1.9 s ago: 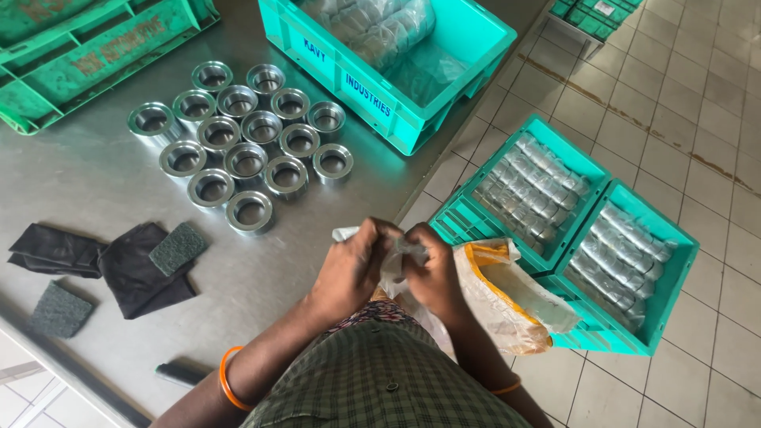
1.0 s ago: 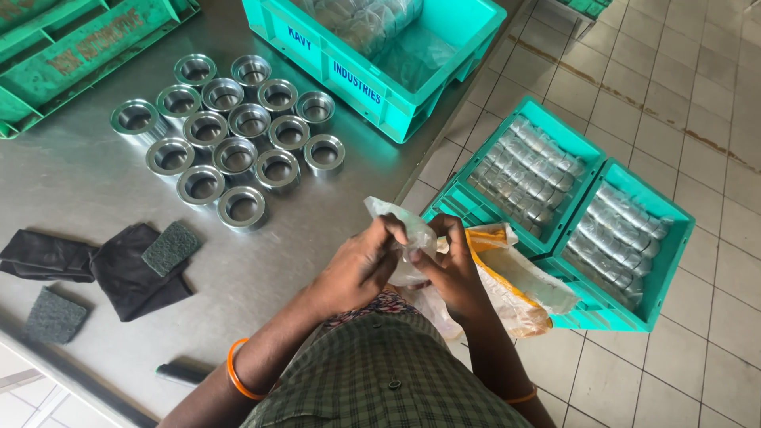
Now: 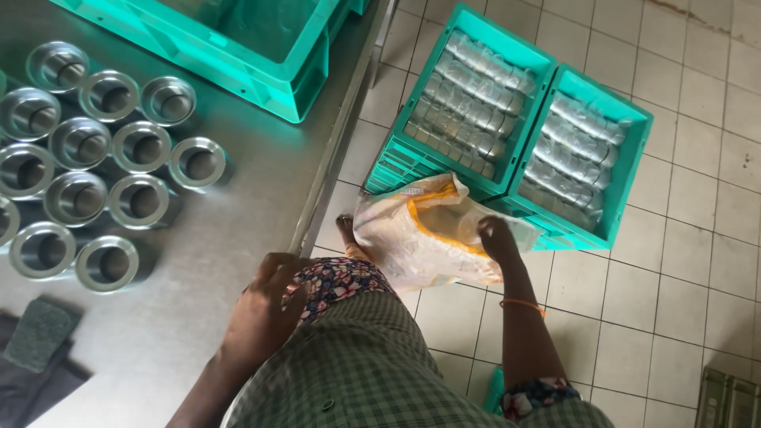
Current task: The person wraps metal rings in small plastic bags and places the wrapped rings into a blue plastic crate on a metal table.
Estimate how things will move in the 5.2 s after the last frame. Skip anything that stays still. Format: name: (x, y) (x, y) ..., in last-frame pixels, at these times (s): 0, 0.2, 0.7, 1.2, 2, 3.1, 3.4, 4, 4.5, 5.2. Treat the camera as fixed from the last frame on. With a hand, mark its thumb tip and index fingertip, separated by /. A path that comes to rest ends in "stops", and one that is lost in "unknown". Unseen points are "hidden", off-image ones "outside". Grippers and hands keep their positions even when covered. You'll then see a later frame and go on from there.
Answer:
shiny metal ring: (107, 263) (107, 263) (107, 263) (107, 263) (107, 263) (107, 263) (107, 263) (107, 263) (77, 349) outside
shiny metal ring: hidden hidden hidden hidden (246, 72) (222, 22) (143, 197) (177, 310) (104, 308) outside
shiny metal ring: hidden hidden hidden hidden hidden hidden (207, 65) (259, 72) (228, 31) (209, 180)
bunch of clear plastic bags: hidden hidden hidden hidden hidden (249, 58) (225, 198) (323, 72) (300, 41) (255, 46)
left hand: (304, 287)/(310, 263) (300, 267)/(302, 237) (241, 198)/(211, 171) (204, 179)/(160, 166) (177, 177)/(136, 161) (222, 180)/(237, 147) (166, 196)/(190, 156) (233, 279)/(174, 277) (172, 253)/(118, 250) (165, 176)/(177, 152)
right hand: (492, 220)/(490, 217) (474, 214)/(472, 207) (253, 59)/(240, 43) (246, 74)/(235, 68) (274, 101)/(252, 81) (280, 5)/outside (229, 208)/(214, 186) (247, 68)/(291, 54) (238, 3)/(248, 15) outside

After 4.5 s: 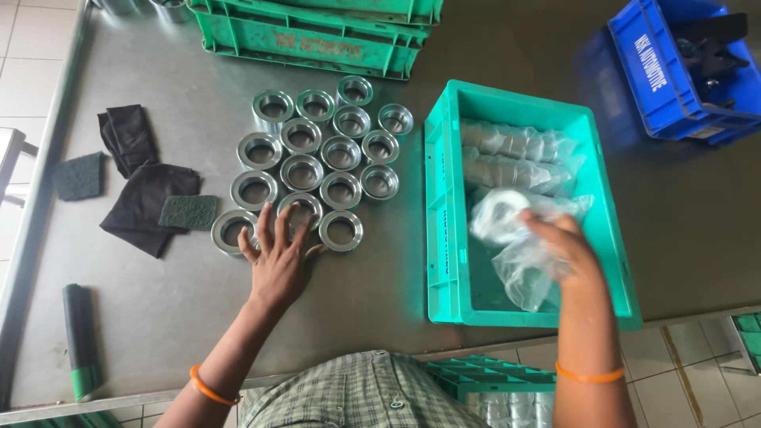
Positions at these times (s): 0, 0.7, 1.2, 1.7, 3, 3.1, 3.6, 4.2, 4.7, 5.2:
shiny metal ring: (502, 215) (400, 268) (391, 225) (374, 212) stops
shiny metal ring: hidden (496, 206) (481, 208) (487, 240) (360, 277) (354, 288) (318, 272) (303, 252) (294, 254) (294, 254)
shiny metal ring: hidden hidden hidden hidden (488, 208) (488, 208) (499, 210) (499, 213) (375, 272) (374, 273)
bunch of clear plastic bags: (527, 267) (510, 256) (509, 271) (498, 312) (438, 269) (516, 260) (534, 248) (527, 263) (406, 322) (459, 293)
left hand: (320, 250)/(311, 217) (386, 240)/(405, 236) (404, 258)/(414, 228) (399, 254)/(428, 242) (355, 261)/(379, 264) (352, 271)/(361, 270) (325, 300)/(336, 288) (317, 277)/(320, 230) (353, 239)/(394, 245) (345, 253)/(369, 269)
right hand: (527, 217)/(521, 222) (536, 225)/(552, 203) (480, 240)/(473, 210) (499, 247)/(509, 223) (453, 269)/(467, 251) (531, 237)/(558, 201) (505, 225)/(510, 205) (518, 215)/(528, 195) (371, 314)/(396, 283) (468, 275)/(477, 241)

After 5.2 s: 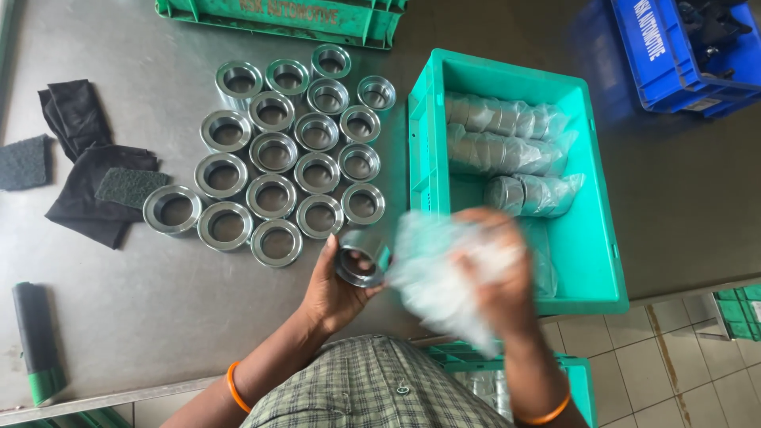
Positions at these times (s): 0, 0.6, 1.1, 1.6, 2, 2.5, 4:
shiny metal ring: (361, 258) (363, 247) (370, 219) (377, 219) stops
shiny metal ring: (504, 194) (496, 198) (488, 200) (359, 232) (354, 251) (347, 260) (330, 279)
bunch of clear plastic bags: (449, 276) (512, 238) (514, 228) (399, 304) (376, 310) (372, 318) (545, 227)
left hand: (330, 238)/(356, 254) (357, 275)/(364, 258) (360, 244)/(371, 218) (325, 206)/(369, 209) (350, 244)/(366, 223) (291, 225)/(349, 234) (333, 310)/(332, 290)
right hand: (459, 257)/(468, 221) (484, 213)/(482, 191) (494, 195)/(511, 190) (357, 272)/(374, 230) (360, 257)/(356, 249) (347, 279)/(347, 249) (528, 186)/(545, 171)

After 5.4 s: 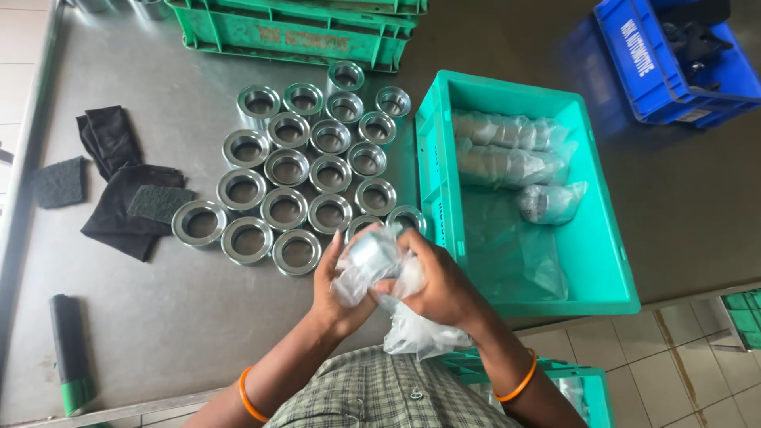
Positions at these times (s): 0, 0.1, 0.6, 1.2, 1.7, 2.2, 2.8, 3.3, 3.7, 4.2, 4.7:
shiny metal ring: (296, 252) (296, 252) (296, 252) (296, 252) (296, 252) (296, 252) (311, 234) (296, 234) stops
shiny metal ring: (372, 253) (367, 262) (356, 270) (260, 321) (216, 278) (208, 269) stops
shiny metal ring: (535, 203) (535, 203) (540, 203) (543, 203) (539, 204) (528, 199) (551, 183) (339, 260) (348, 267) (332, 288) (267, 259)
bunch of clear plastic bags: (416, 319) (409, 320) (482, 262) (556, 258) (549, 251) (542, 245) (556, 237) (378, 314) (402, 303) (575, 252) (552, 231)
left hand: (334, 233)/(378, 225) (325, 244)/(373, 236) (345, 266)/(368, 237) (272, 314)/(272, 292) (201, 282)/(192, 228) (337, 271)/(304, 198) (344, 250)/(319, 180) (315, 229)/(356, 226) (322, 241)/(356, 236) (359, 296)/(353, 276) (296, 283)/(297, 254)
right hand: (377, 289)/(397, 256) (373, 294)/(397, 266) (495, 253)/(526, 201) (540, 218)/(573, 194) (541, 217)/(548, 190) (518, 211)/(536, 188) (568, 197)/(567, 193) (346, 278)/(371, 258) (400, 280)/(415, 268) (570, 204)/(585, 196) (546, 199)/(564, 182)

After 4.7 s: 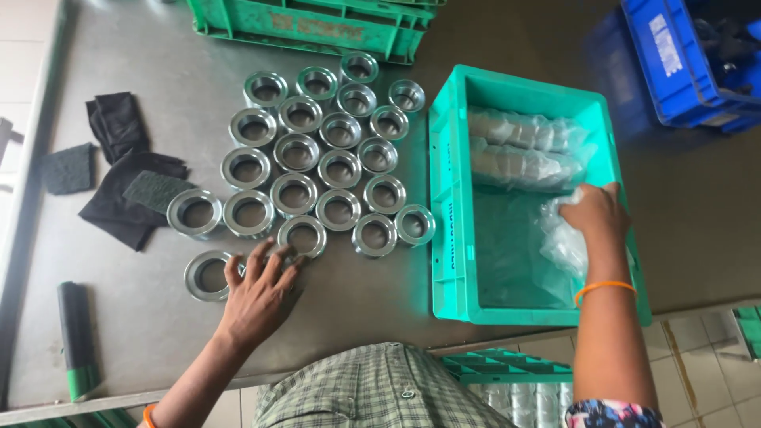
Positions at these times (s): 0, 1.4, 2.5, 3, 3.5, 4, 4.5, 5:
shiny metal ring: (269, 264) (254, 250) stops
shiny metal ring: (571, 208) (342, 307) (328, 285) (353, 276) (342, 275) (330, 274) (319, 273) (319, 273)
bunch of clear plastic bags: (565, 241) (400, 359) (514, 298) (497, 323) (444, 357) (383, 311) outside outside
clear plastic bag: hidden (340, 314) (487, 228) (466, 249) (411, 299) (195, 181) (158, 259) (216, 391)
left hand: (298, 288)/(299, 259) (323, 271)/(369, 267) (331, 291)/(341, 259) (345, 274)/(351, 252) (383, 267)/(405, 221) (172, 183)/(171, 180) (152, 240)/(165, 221) (246, 335)/(263, 325)
right hand: (560, 208)/(581, 190) (358, 330)/(382, 301) (513, 270)/(546, 266) (501, 306)/(536, 294) (463, 347)/(477, 325) (433, 292)/(448, 272) outside outside

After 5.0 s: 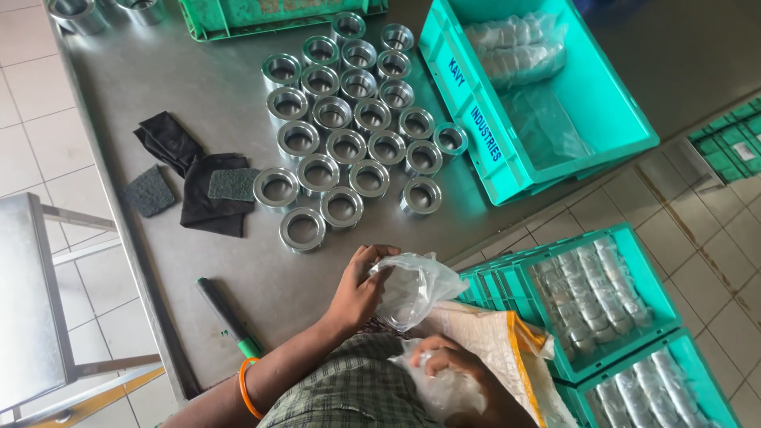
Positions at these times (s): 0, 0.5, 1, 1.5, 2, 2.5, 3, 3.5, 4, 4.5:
bunch of clear plastic bags: (442, 383) (449, 358) (392, 318) (404, 313) (418, 305) (447, 274) (441, 278) (430, 261) (444, 287) (438, 259)
clear plastic bag: (414, 289) (413, 288) (438, 300) (419, 271) (407, 256) (428, 253) (423, 266) (427, 251) (440, 270) (439, 252)
left hand: (390, 266)/(396, 257) (381, 281)/(394, 249) (399, 328)/(403, 287) (394, 281)/(401, 266) (410, 275)/(414, 280) (423, 290)/(423, 287) (414, 289)/(417, 291) (416, 275)/(420, 282) (433, 292)/(424, 283) (429, 309)/(423, 302)
right hand: (442, 421)/(436, 380) (457, 340)/(477, 327) (355, 335)/(370, 286) (393, 344)/(384, 322) (413, 337)/(406, 319) (448, 286)/(462, 272) (452, 308)/(462, 243) (432, 287)/(441, 257) (440, 318)/(453, 261) (431, 279)/(447, 276)

